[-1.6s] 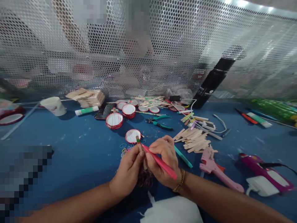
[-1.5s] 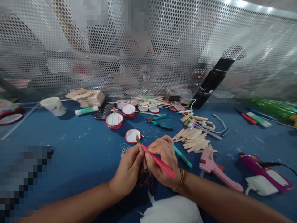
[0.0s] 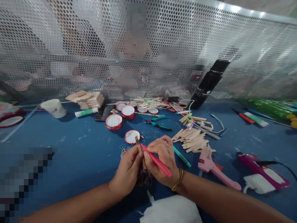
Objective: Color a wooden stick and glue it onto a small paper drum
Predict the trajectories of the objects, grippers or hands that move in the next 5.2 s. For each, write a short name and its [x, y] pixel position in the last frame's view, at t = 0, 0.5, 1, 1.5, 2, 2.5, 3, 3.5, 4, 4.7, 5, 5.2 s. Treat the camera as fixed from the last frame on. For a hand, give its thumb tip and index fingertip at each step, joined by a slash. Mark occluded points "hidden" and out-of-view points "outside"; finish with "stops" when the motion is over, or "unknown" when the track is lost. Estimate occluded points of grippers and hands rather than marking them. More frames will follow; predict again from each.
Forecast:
pink marker: [156, 160] [155, 163] [155, 164] [155, 162] [155, 164] [155, 164] [155, 164] [155, 164] [157, 162] [151, 145] [146, 140] [148, 142]
wooden stick with colored stripes: [141, 152] [140, 150] [139, 150] [139, 150] [140, 149] [140, 149] [140, 149] [140, 150] [141, 153] [127, 132] [130, 135] [132, 135]
left hand: [145, 150]/[144, 161] [146, 152]/[145, 160] [146, 151]/[145, 160] [145, 151]/[144, 161] [146, 152]/[145, 160] [146, 152]/[145, 161] [145, 152]/[145, 160] [146, 152]/[145, 161] [146, 152]/[145, 161] [133, 134]/[135, 138] [137, 137]/[136, 145] [138, 137]/[136, 146]
right hand: [146, 152]/[148, 154] [144, 156]/[146, 156] [145, 155]/[147, 157] [145, 153]/[147, 155] [144, 156]/[146, 157] [144, 156]/[146, 157] [144, 155]/[147, 157] [144, 155]/[147, 157] [146, 152]/[148, 155] [143, 140]/[143, 138] [140, 136]/[140, 133] [142, 138]/[141, 136]

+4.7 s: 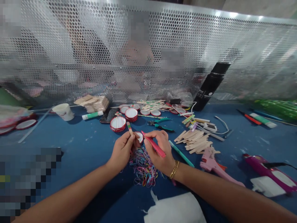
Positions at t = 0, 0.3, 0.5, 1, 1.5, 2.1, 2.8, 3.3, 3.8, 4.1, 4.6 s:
pink marker: [154, 144] [149, 140] [151, 142] [149, 148] stops
wooden stick with colored stripes: [131, 133] [134, 135] [136, 136] [137, 137] stops
left hand: [137, 134]/[139, 139] [141, 137]/[139, 145] [141, 137]/[140, 146] stops
right hand: [146, 140]/[146, 138] [144, 135]/[143, 133] [145, 138]/[144, 136] [142, 142]/[143, 143] stops

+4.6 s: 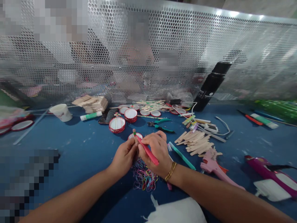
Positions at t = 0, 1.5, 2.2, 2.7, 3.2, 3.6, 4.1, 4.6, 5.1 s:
left hand: [141, 142]/[140, 150] [141, 143]/[143, 146] [141, 142]/[142, 148] [141, 143]/[144, 145] [141, 142]/[141, 149] stops

